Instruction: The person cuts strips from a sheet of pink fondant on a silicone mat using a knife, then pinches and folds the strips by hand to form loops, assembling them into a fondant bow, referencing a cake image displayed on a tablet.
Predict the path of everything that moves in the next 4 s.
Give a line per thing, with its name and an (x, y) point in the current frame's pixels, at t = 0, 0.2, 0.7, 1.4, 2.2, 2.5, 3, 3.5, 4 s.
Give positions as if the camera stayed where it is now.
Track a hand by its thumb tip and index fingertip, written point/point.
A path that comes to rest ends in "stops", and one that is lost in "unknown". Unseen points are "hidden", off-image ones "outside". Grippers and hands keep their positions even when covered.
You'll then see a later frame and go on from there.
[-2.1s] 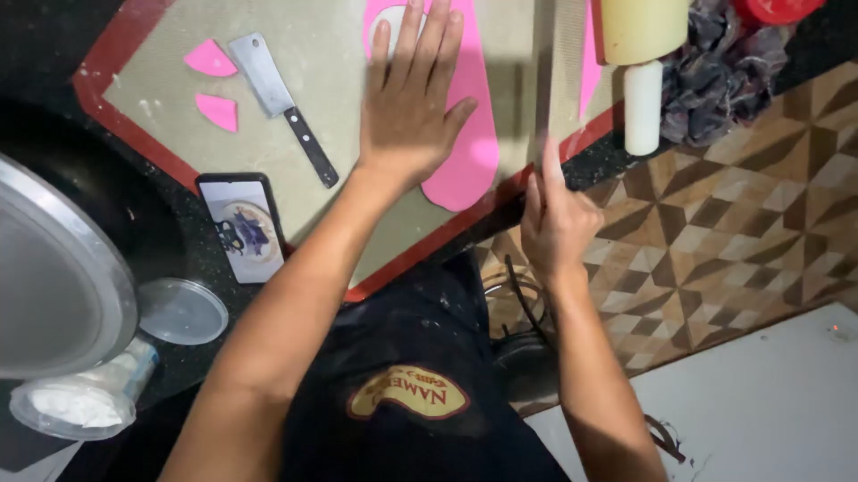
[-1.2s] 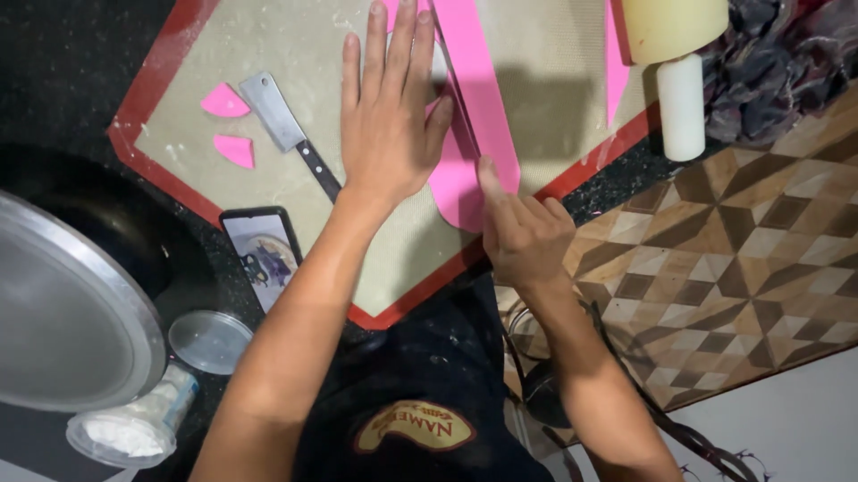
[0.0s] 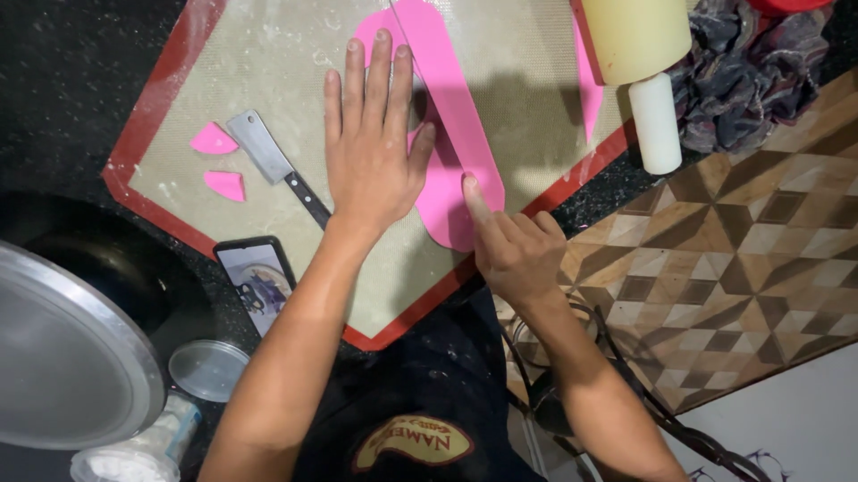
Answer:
long serrated knife: (446, 131) (445, 133) (445, 133) (441, 133) (444, 133) (452, 140) (452, 142) (450, 145) (564, 158)
pink fondant sheet with round cutout: (441, 167) (441, 167) (441, 167) (441, 167) (441, 167) (441, 167) (441, 167) (424, 186) (441, 180)
left hand: (432, 128)/(400, 49) (430, 129)/(399, 50) (429, 128)/(396, 50) (398, 27)/(387, 54) (395, 23)/(393, 39) (406, 29)/(404, 41) (400, 43)/(402, 56) (392, 38)/(384, 76) (367, 125)/(344, 111)
right hand: (486, 219)/(469, 173) (485, 219)/(466, 174) (483, 215)/(466, 172) (480, 215)/(461, 173) (481, 218)/(460, 172) (494, 231)/(466, 178) (499, 228)/(474, 188) (489, 237)/(474, 196) (578, 257)/(590, 230)

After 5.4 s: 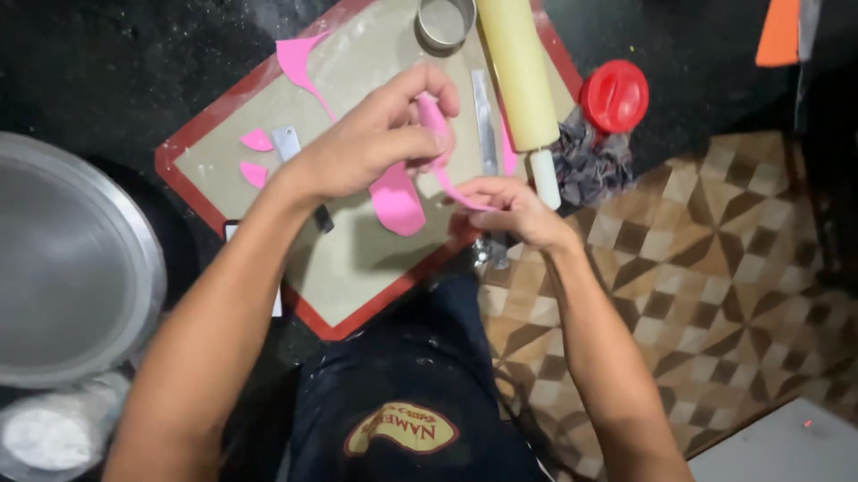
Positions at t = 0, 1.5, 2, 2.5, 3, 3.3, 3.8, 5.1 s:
pink fondant strip: (444, 171) (416, 120) (421, 122) (425, 126) (427, 126) (429, 124) (429, 124) (433, 94)
left hand: (445, 150)/(451, 122) (383, 128)/(380, 118) (366, 121)/(380, 85) (387, 140)/(379, 132) (382, 136)/(379, 125) (384, 135)/(378, 126) (386, 134)/(378, 126) (369, 135)/(370, 122)
right hand: (472, 222)/(451, 198) (413, 143)/(390, 124) (400, 125)/(403, 110) (417, 125)/(410, 113) (401, 132)/(393, 117) (403, 131)/(389, 115) (401, 130)/(387, 115) (388, 127)/(383, 115)

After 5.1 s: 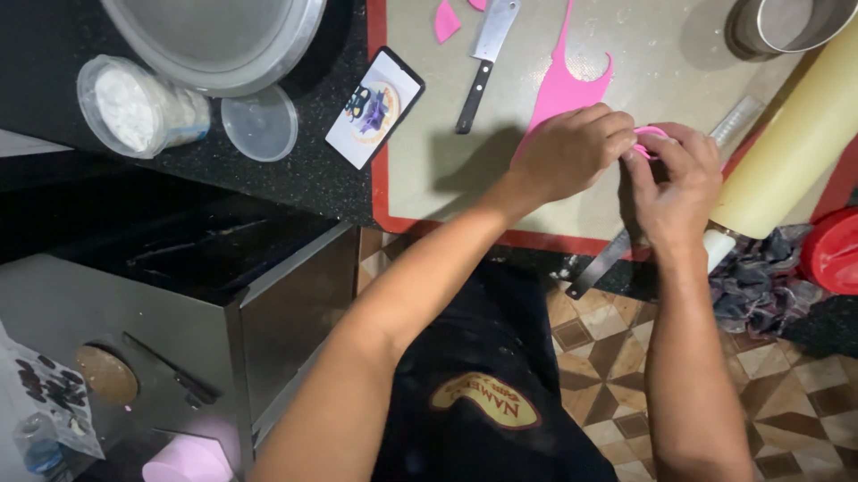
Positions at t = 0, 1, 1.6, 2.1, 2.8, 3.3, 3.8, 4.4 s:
pink fondant strip: (646, 139) (640, 147) (634, 145) (632, 144) (629, 147) (621, 158) (597, 217) (648, 132)
left hand: (617, 151)/(630, 141) (620, 157)/(638, 146) (623, 152)/(627, 140) (620, 156)/(622, 142) (613, 156)/(612, 145) (624, 160)/(617, 148) (624, 152)/(626, 130) (699, 67)/(726, 51)
right hand: (633, 156)/(642, 143) (640, 160)/(651, 141) (635, 162)/(647, 144) (634, 165)/(645, 148) (641, 172)/(658, 163) (634, 186)/(647, 174) (646, 261)/(648, 225) (620, 215)/(636, 196)

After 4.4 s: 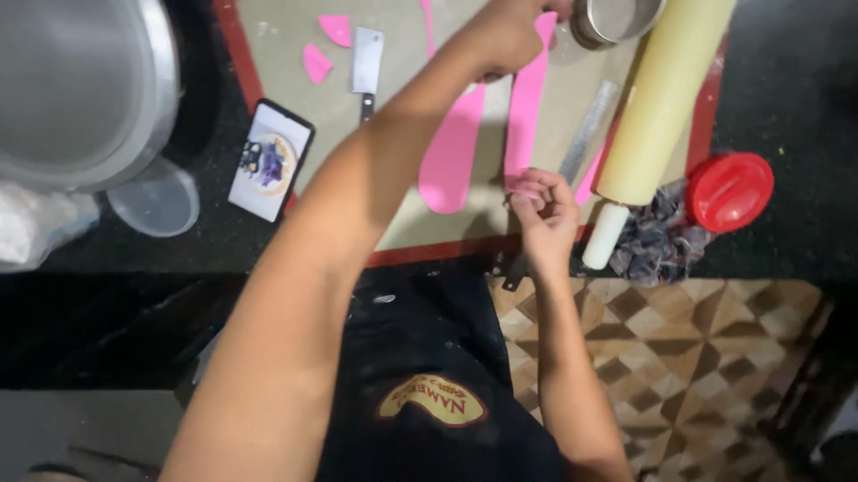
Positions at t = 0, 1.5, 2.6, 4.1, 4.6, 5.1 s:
long serrated knife: (576, 154) (653, 116) (691, 10) outside outside outside
pink fondant strip: (524, 107) (525, 138) stops
left hand: (542, 42)/(562, 20) (553, 124)/(573, 49) (528, 95)/(548, 22) (542, 69)/(563, 26) unknown
right hand: (515, 195)/(524, 174) (531, 228)/(554, 195) (522, 194)/(549, 162) (509, 179)/(533, 144) (511, 177)/(533, 143) (508, 181)/(527, 148)

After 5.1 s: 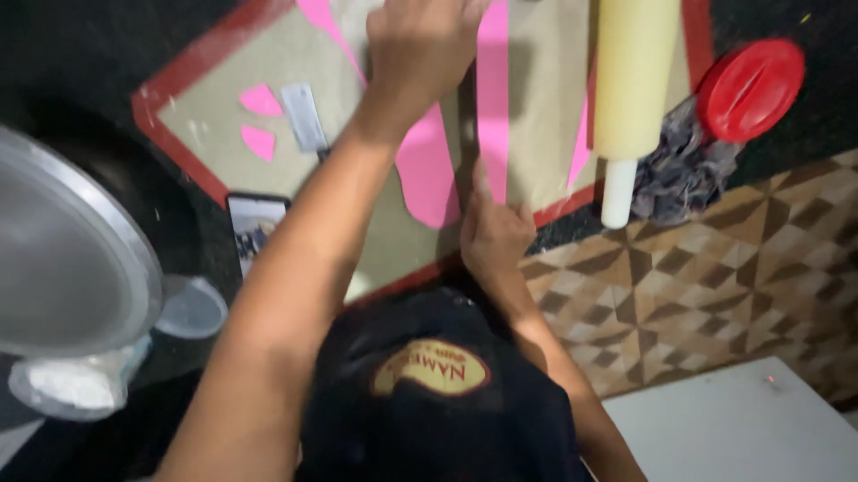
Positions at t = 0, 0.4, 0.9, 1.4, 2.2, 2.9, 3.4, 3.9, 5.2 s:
long serrated knife: (469, 120) (465, 148) (479, 210) (577, 234) (597, 207) (520, 132) (509, 107) (503, 119) (500, 126)
pink fondant strip: (493, 100) (493, 100) (493, 100) (506, 181) (570, 135) (517, 183) (443, 197) stops
right hand: (479, 191)/(484, 157) (476, 223)/(479, 187) (504, 286)/(509, 261) (561, 310)/(581, 284) (576, 277)/(603, 249) (529, 208)/(544, 166) (511, 196)/(525, 159) (503, 195)/(517, 153) (500, 188)/(510, 149)

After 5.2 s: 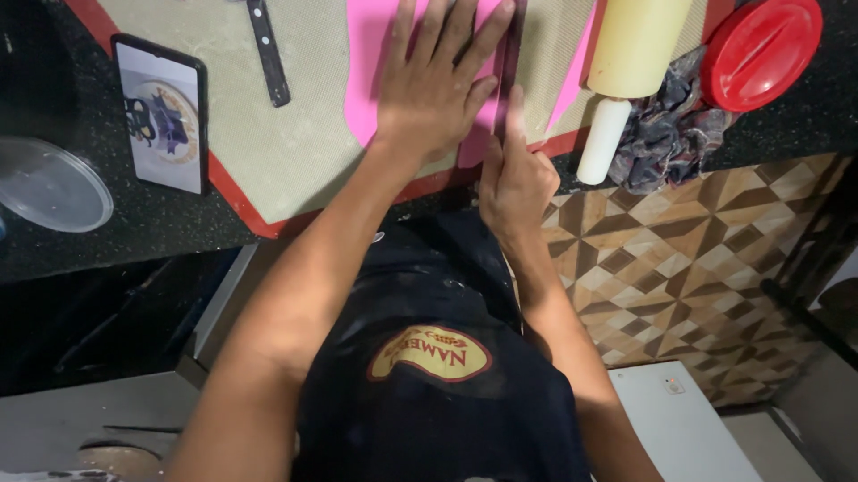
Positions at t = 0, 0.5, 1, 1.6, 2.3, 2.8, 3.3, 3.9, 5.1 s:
long serrated knife: (512, 56) (509, 60) (505, 91) (505, 85) (513, 85) (526, 54) (517, 51) (532, 67) (731, 92)
pink fondant strip: (489, 64) (489, 64) (489, 64) (489, 64) (489, 64) (489, 64) (489, 64) (489, 64) (538, 91)
left hand: (498, 77)/(503, 3) (497, 77)/(500, 8) outside outside (540, 12)/(517, 28) (481, 121)/(471, 41) (500, 94)/(483, 12) (449, 129)/(425, 53) (531, 86)/outside
right hand: (494, 138)/(519, 88) (492, 138)/(516, 88) (494, 148)/(513, 93) (496, 133)/(513, 85) (507, 140)/(517, 97) (509, 140)/(532, 94) (496, 139)/(519, 95) (517, 151)/(541, 108) (665, 167)/(656, 165)

